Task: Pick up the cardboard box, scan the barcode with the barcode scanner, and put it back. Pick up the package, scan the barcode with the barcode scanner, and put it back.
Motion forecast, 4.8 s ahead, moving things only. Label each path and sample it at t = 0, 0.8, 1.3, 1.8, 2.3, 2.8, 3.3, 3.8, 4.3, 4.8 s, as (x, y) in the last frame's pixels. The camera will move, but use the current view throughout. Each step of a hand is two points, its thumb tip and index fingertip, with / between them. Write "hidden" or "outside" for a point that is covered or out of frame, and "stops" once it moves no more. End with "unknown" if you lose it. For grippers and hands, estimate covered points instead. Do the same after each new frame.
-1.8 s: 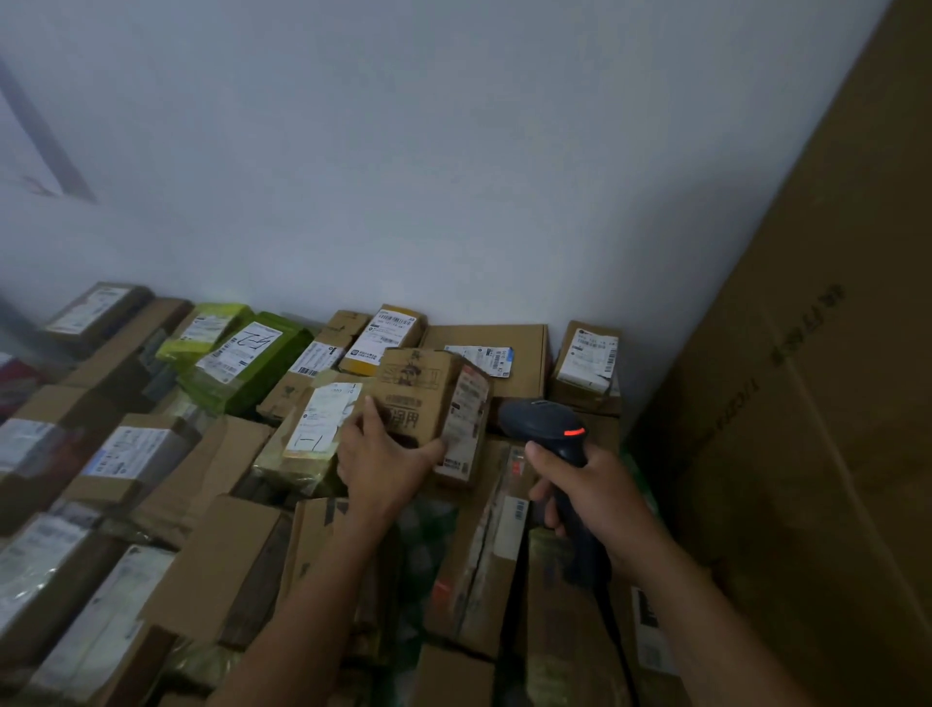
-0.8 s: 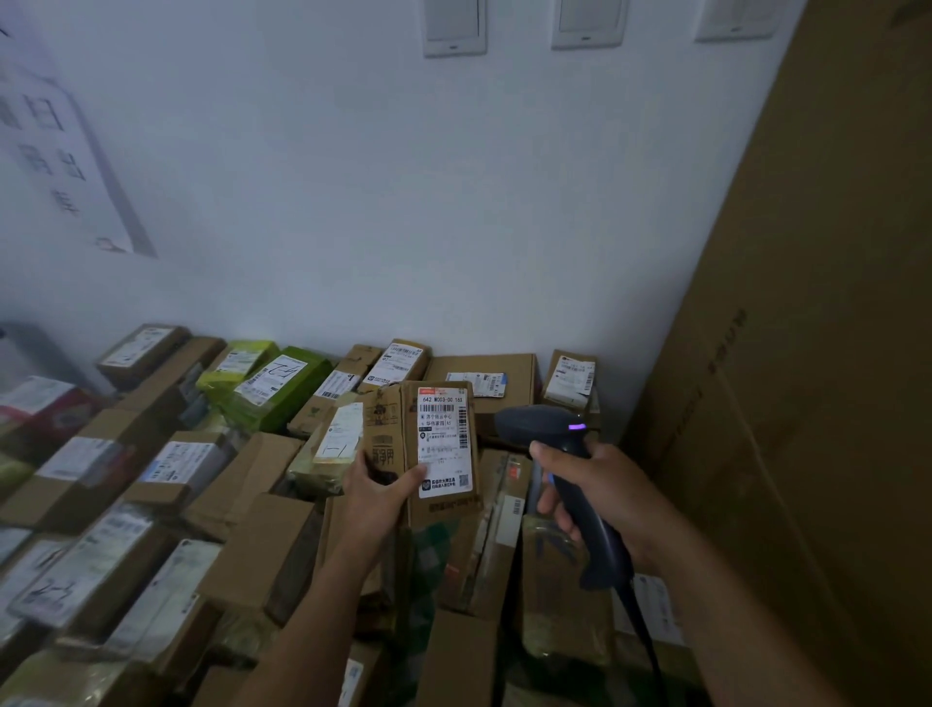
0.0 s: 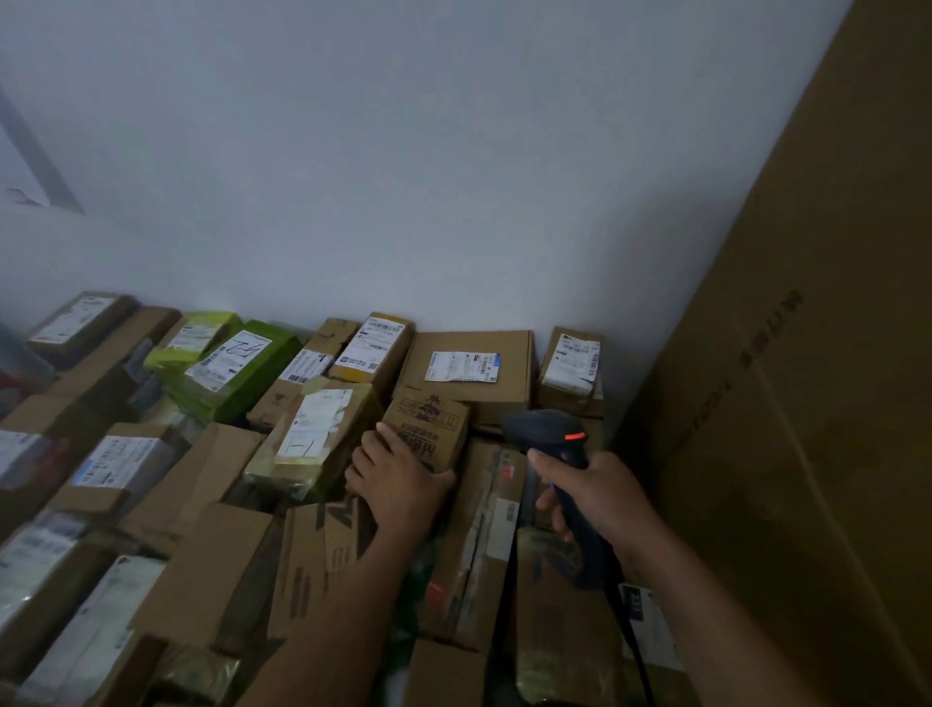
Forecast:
black barcode scanner: (564, 466) (522, 531) (466, 658) outside outside (529, 704) (562, 634) (447, 636) (450, 612) (453, 606)
brown box with printed characters: (424, 431) (411, 480) stops
brown box with Z logo: (316, 561) (316, 561) (321, 534) (313, 570) (274, 581) (341, 552) (473, 527) (460, 527) stops
yellow-taped package marked 3-3: hidden hidden hidden (337, 625) (337, 625) (337, 625) (337, 625) (330, 588) (334, 573) (329, 565)
left hand: (455, 464)/(373, 420) (384, 510)/(361, 469) (346, 585)/(255, 540) (288, 637)/(220, 572) (276, 666)/(216, 599) (354, 622)/(278, 561) (490, 591)/(424, 508) (350, 641)/(293, 586) (390, 608)/(292, 562) (348, 591)/(294, 517)
right hand: (529, 453)/(533, 481) (485, 526)/(496, 555) (418, 652)/(435, 687) outside outside (475, 678)/(481, 697) (515, 609)/(524, 653) (405, 623)/(411, 641) (416, 600)/(424, 633) (413, 598)/(418, 599)

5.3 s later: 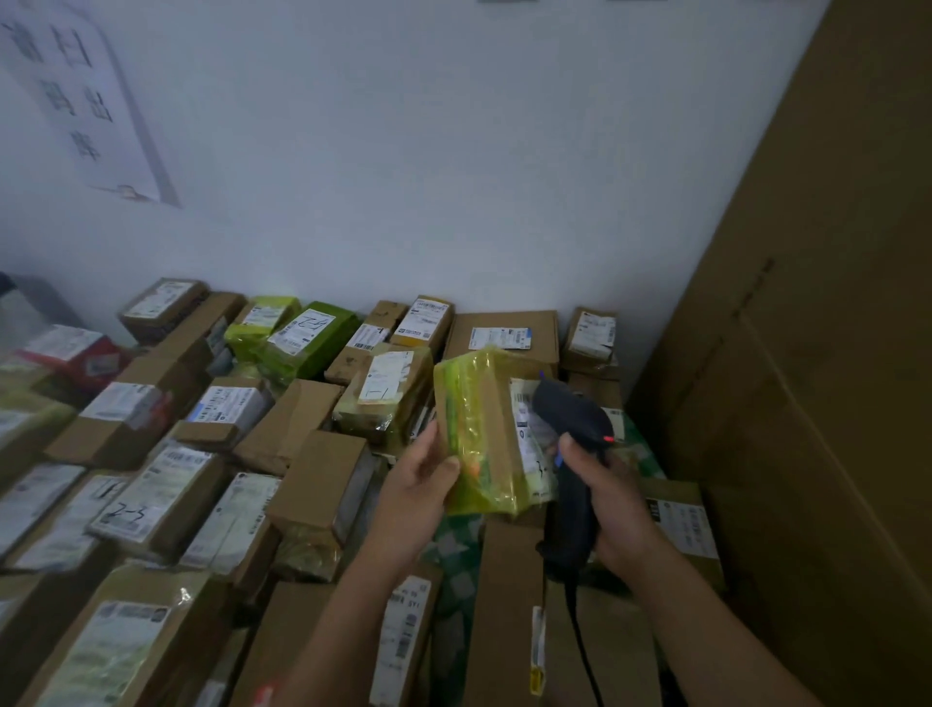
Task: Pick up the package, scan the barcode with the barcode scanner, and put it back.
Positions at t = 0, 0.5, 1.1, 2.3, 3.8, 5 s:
black barcode scanner: (575, 452) (583, 469) (569, 495) (580, 487) outside outside
yellow-taped package marked 3-3: (495, 431) (422, 435) (412, 449) (548, 428) stops
orange-sided box with white label: (405, 634) (405, 634) (405, 634) (405, 634) (371, 690) (293, 701)
left hand: (467, 450)/(447, 410) (443, 477)/(378, 438) (427, 493)/(368, 449) (466, 452)/(457, 435) outside/(333, 646) outside/(247, 677)
right hand: (555, 439)/(543, 436) (552, 459)/(559, 489) (538, 485)/(543, 503) (549, 479)/(557, 506) outside outside

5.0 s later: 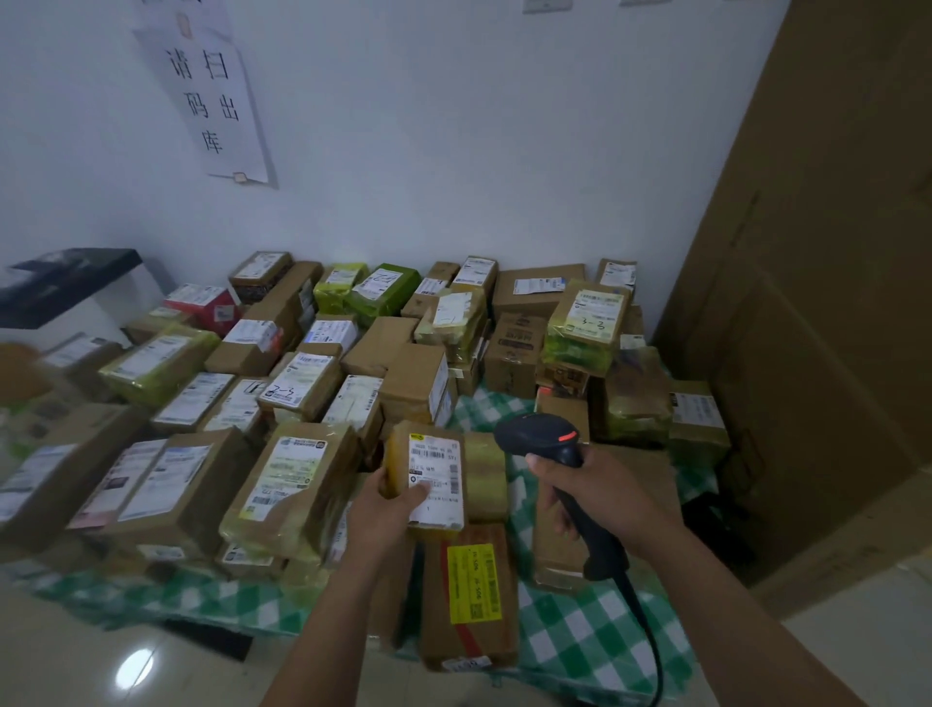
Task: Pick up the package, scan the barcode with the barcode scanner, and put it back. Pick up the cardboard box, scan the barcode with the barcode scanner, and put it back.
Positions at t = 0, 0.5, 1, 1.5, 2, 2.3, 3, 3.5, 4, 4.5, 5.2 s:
black barcode scanner: (558, 466) (514, 427) (571, 453) (586, 422) (579, 408) (582, 425) (582, 442) (577, 435) (582, 452) (580, 485) (584, 607)
orange-sided box with white label: (427, 478) (401, 463) (393, 463) stops
yellow-taped package marked 010: (485, 475) (485, 475) (473, 457) (487, 411) (502, 403) (466, 415) (453, 427) (462, 428) (484, 445) (501, 467) (500, 486)
left hand: (426, 485)/(392, 469) (385, 440)/(383, 421) (522, 485)/(457, 454) (500, 436)/(451, 396) (501, 426)/(478, 410) (477, 449)/(433, 426) (465, 462)/(422, 432) (467, 465)/(436, 432) (509, 492)/(463, 458) (502, 513)/(490, 485) (534, 670)/(440, 626)
right hand: (525, 461)/(536, 484) (488, 418)/(496, 443) (546, 443)/(555, 473) (567, 405)/(560, 428) (560, 399)/(551, 401) (553, 417)/(558, 439) (555, 424)/(562, 455) (551, 419)/(560, 451) (555, 440)/(567, 472) (553, 477)/(567, 506) (560, 619)/(569, 619)

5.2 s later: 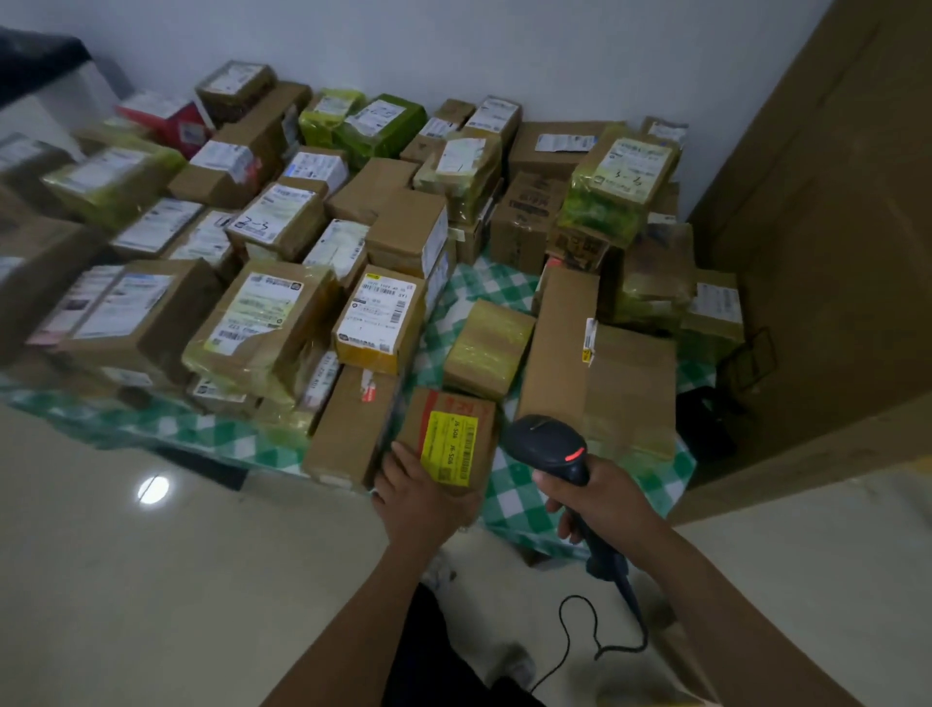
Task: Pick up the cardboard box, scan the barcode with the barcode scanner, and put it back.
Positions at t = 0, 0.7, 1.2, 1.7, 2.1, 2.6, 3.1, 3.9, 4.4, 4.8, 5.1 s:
black barcode scanner: (561, 469) (549, 505) (555, 506) (575, 440) (566, 336) (603, 272) (692, 220) (657, 158) (624, 166) (624, 170) (624, 181)
yellow-taped package marked 3-3: (622, 182) (622, 182) (622, 182) (622, 182) (622, 182) (622, 182) (622, 182) (525, 168) (512, 190) (506, 213) (509, 239)
orange-sided box with white label: (380, 316) (380, 316) (380, 316) (380, 316) (383, 306) (491, 301) (495, 314) stops
left hand: (499, 521)/(413, 476) (455, 558)/(401, 473) (457, 552)/(399, 475) (476, 477)/(406, 439) (414, 343)/(361, 296) (514, 323)/(472, 265) (580, 202)/(562, 173) (552, 198)/(479, 158) (528, 232)/(480, 183) (526, 253)/(471, 203) (532, 276)/(481, 226)
right hand: (534, 477)/(543, 479) (527, 528)/(557, 533) (531, 531)/(562, 530) (537, 434)/(548, 451) (535, 323)/(541, 359) (578, 256)/(575, 293) (666, 205)/(665, 233) (632, 148)/(629, 182) (600, 158)/(600, 178) (601, 160)/(602, 180) (601, 174)/(602, 187)

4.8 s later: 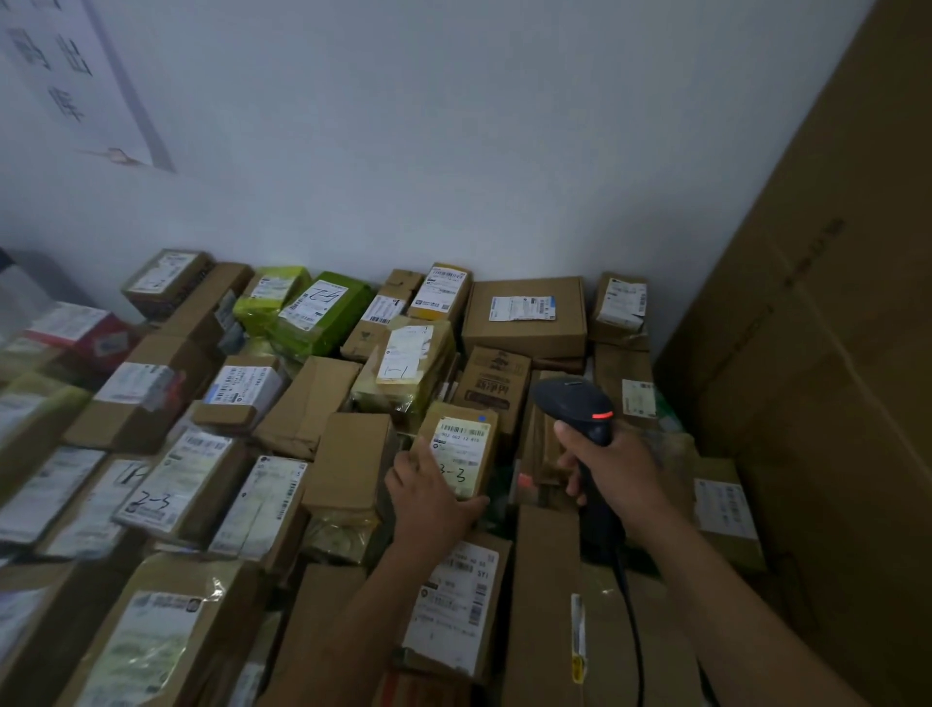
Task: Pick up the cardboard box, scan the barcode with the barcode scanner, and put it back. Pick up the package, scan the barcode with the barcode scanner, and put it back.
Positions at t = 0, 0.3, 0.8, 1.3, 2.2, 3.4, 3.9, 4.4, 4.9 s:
black barcode scanner: (587, 434) (589, 444) (603, 449) (675, 420) (581, 466) outside outside outside outside
brown box with Z logo: (543, 437) (543, 437) (543, 437) (569, 410) (473, 451) (454, 481) stops
yellow-taped package marked 3-3: (457, 452) (466, 471) (477, 478) (476, 481) hidden hidden hidden hidden hidden
long cardboard box marked 1-4: (316, 620) (316, 620) (316, 620) (316, 620) (316, 620) (303, 690) outside outside outside
left hand: (487, 495)/(416, 436) (499, 511)/(433, 444) (486, 503)/(468, 472) (631, 454)/(565, 386) (499, 492)/(420, 446) outside outside outside outside
right hand: (557, 424)/(562, 443) (560, 436)/(564, 450) (575, 440)/(578, 455) (645, 409)/(648, 429) (550, 465)/(566, 496) outside outside outside outside

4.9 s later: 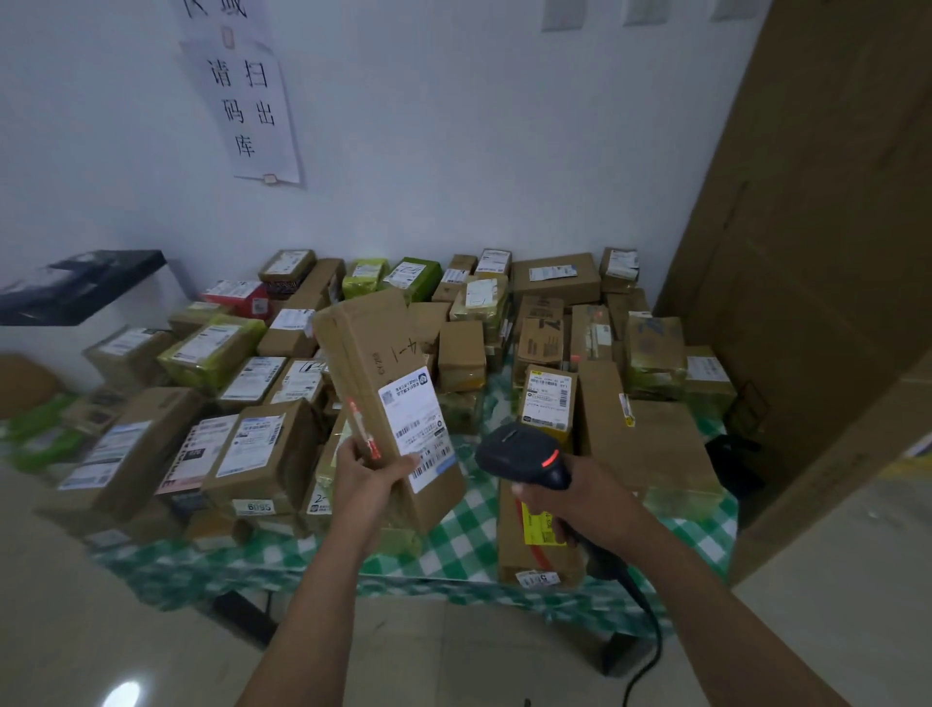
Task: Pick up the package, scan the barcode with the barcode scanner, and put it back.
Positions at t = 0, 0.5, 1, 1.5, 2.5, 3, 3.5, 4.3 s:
black barcode scanner: (543, 474) (547, 482) (557, 476) (603, 472) (525, 316) (534, 304) (541, 295) (530, 308)
long cardboard box marked 1-4: (390, 413) (384, 414) (411, 427) (465, 480) (478, 453) stops
small plain box with side label: (462, 353) (462, 353) (462, 353) (462, 353) (462, 342) (485, 314) (493, 316) (442, 328)
left hand: (424, 458)/(383, 436) (409, 454)/(378, 432) (435, 457)/(395, 448) (492, 509)/(446, 497) (492, 356)/(438, 335) (482, 313)/(457, 310) (488, 337)/(475, 327) (438, 335)/(412, 324)
right hand: (515, 486)/(525, 485) (522, 492)/(534, 505) (532, 485)/(547, 498) (575, 470)/(589, 490) (509, 315)/(517, 330) (518, 302)/(519, 307) (521, 295)/(524, 293) (516, 323)/(525, 312)

